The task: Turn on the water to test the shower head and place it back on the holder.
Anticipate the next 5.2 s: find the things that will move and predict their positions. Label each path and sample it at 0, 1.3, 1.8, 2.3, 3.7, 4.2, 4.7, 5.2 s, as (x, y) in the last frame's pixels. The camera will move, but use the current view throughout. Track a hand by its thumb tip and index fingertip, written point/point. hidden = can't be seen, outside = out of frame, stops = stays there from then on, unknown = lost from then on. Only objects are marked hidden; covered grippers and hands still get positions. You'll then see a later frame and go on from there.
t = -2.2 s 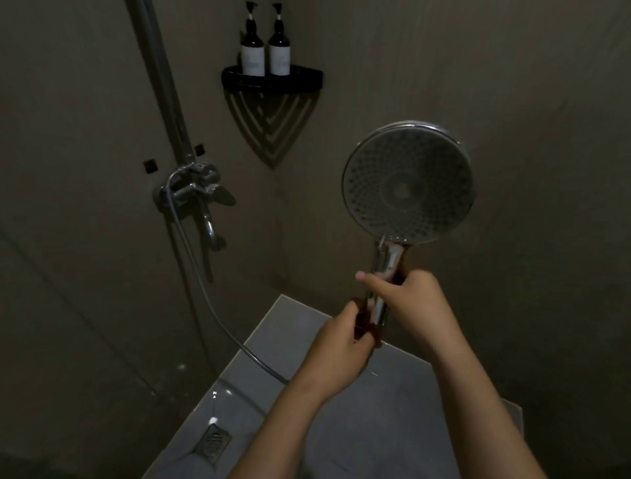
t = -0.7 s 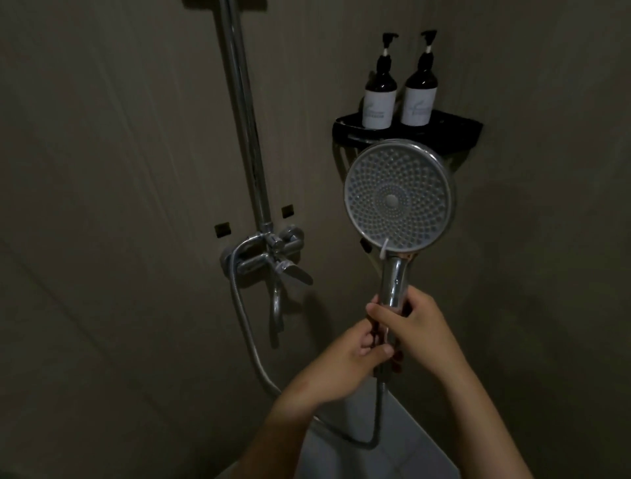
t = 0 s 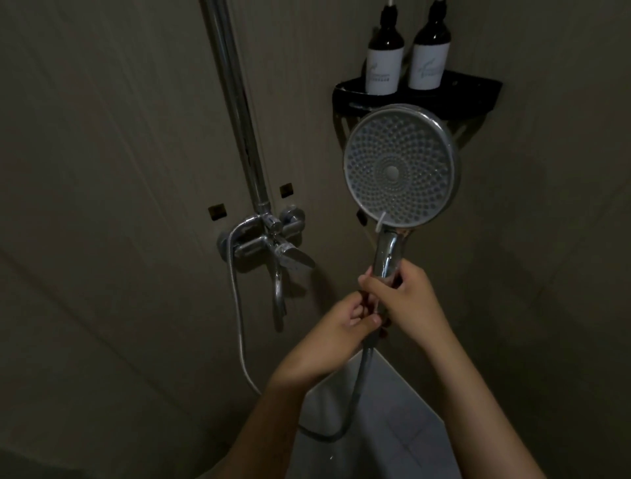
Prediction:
round chrome shower head: (396, 193) (402, 175) (408, 179) (426, 175) (438, 175) (418, 188) (432, 195) (437, 199)
flexible metal shower hose: (308, 433) (238, 353) (250, 334) (255, 341) (272, 341) (276, 340) (276, 351) (277, 360)
toothbrush with black bristles: (373, 241) (361, 220) (366, 222) (378, 218) (395, 213) (401, 222) (407, 232) (416, 235)
left hand: (373, 321)/(379, 291) (276, 220)/(283, 216) (278, 219)/(283, 220) (278, 216)/(291, 218) (274, 217)/(278, 221) (273, 254)/(280, 255) (291, 254)/(294, 260) (289, 254)/(294, 257)
right hand: (360, 278)/(367, 274) (344, 241)/(349, 241) (348, 243)/(354, 244) (361, 236)/(365, 237) (376, 236)/(380, 239) (377, 249)/(384, 247) (385, 255)/(396, 262) (386, 260)/(399, 267)

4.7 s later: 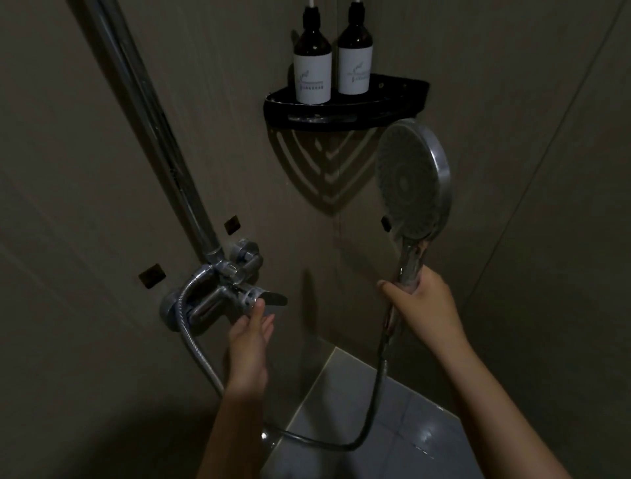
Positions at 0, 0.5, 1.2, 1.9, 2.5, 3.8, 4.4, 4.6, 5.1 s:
round chrome shower head: (414, 205) (418, 209) (416, 209) (414, 209) (414, 213) (428, 214) (459, 221) (483, 228) (582, 308)
flexible metal shower hose: (296, 438) (298, 447) (298, 433) (300, 436) (298, 436) (314, 440) (318, 441) (334, 450) outside
left hand: (264, 302)/(265, 304) (261, 301)/(264, 302) (258, 299)/(264, 303) (256, 298)/(266, 300) (256, 297)/(264, 300) (299, 306)/(304, 312) (441, 342)/(446, 320) (463, 354)/(468, 332) (531, 461)/(543, 437)
right hand: (379, 279)/(396, 284) (381, 283)/(397, 288) (378, 281)/(397, 284) (372, 281)/(395, 284) (372, 282)/(397, 285) (386, 282)/(409, 289) (418, 294)/(442, 299) (438, 300)/(464, 309) (505, 384)/(542, 409)

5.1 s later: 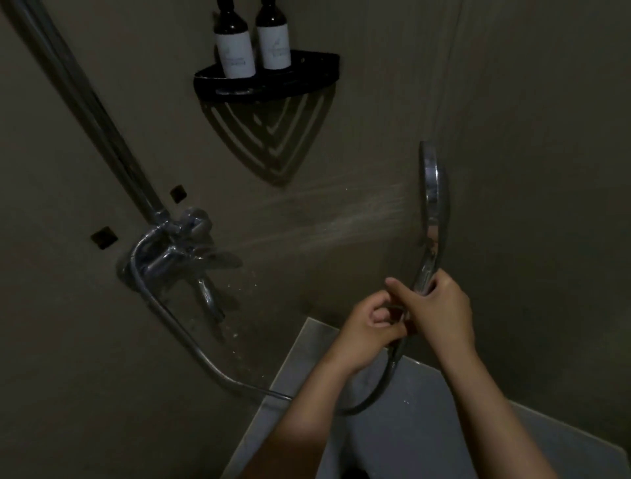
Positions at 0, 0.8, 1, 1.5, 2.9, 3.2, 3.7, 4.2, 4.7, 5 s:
round chrome shower head: (433, 213) outside outside hidden (354, 308) (254, 304) (214, 257) (276, 207) (301, 189) (309, 188)
flexible metal shower hose: (276, 395) outside outside outside outside outside (246, 440) (272, 368) (264, 338) (267, 338)
left hand: (407, 329)/(411, 308) outside outside outside (376, 435)/(368, 412) (293, 409)/(283, 390) (265, 345)/(252, 333) (295, 284)/(296, 273) (236, 254)/(250, 255) (237, 254)/(250, 251)
right hand: (387, 278)/(414, 292) outside outside outside (351, 383)/(361, 388) (259, 373)/(266, 368) (230, 322)/(237, 319) (279, 258)/(289, 260) (303, 238)/(313, 240) (308, 235)/(321, 239)

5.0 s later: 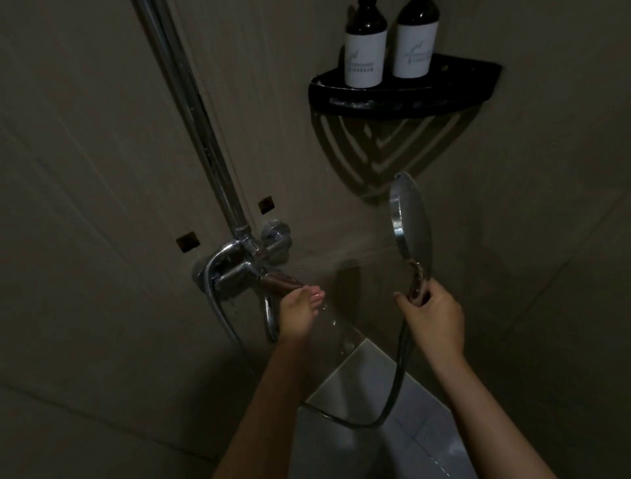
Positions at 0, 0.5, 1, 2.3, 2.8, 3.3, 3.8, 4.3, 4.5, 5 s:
round chrome shower head: (412, 237) (402, 232) (379, 223) (329, 208) (313, 101) outside hidden hidden hidden hidden
flexible metal shower hose: (315, 410) (316, 410) (315, 398) (312, 410) (349, 335) (337, 229) (273, 27) outside outside outside
left hand: (308, 287)/(322, 289) (302, 289)/(317, 292) (307, 290)/(318, 287) (349, 293)/(357, 277) (335, 207)/(343, 196) (325, 35)/(324, 42) outside outside outside outside
right hand: (395, 294)/(411, 305) (390, 291)/(402, 298) (375, 282)/(385, 290) (332, 268)/(348, 267) (311, 180)/(313, 183) outside outside outside outside outside

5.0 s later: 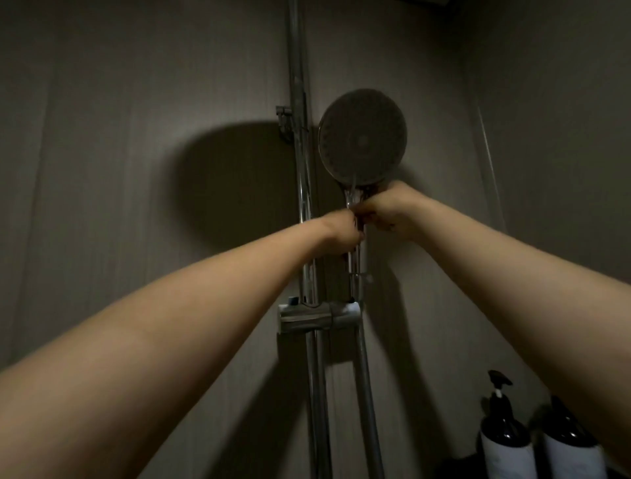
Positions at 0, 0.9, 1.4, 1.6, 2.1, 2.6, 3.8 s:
round chrome shower head: (361, 162) (348, 184) (350, 191) (350, 189) (350, 207) (350, 207) hidden
flexible metal shower hose: (369, 410) (359, 415) (361, 429) (363, 447) outside stops
toothbrush with black bristles: hidden hidden (380, 220) (407, 231) (491, 309) outside outside
left hand: (361, 231)/(362, 227) (346, 252)/(347, 247) (351, 262)/(345, 267) (370, 261)/(365, 266) (495, 309)/(508, 324) outside outside
right hand: (351, 210)/(358, 206) (346, 232)/(353, 225) (366, 239)/(364, 237) (406, 240)/(401, 246) (503, 317)/(490, 331) outside outside

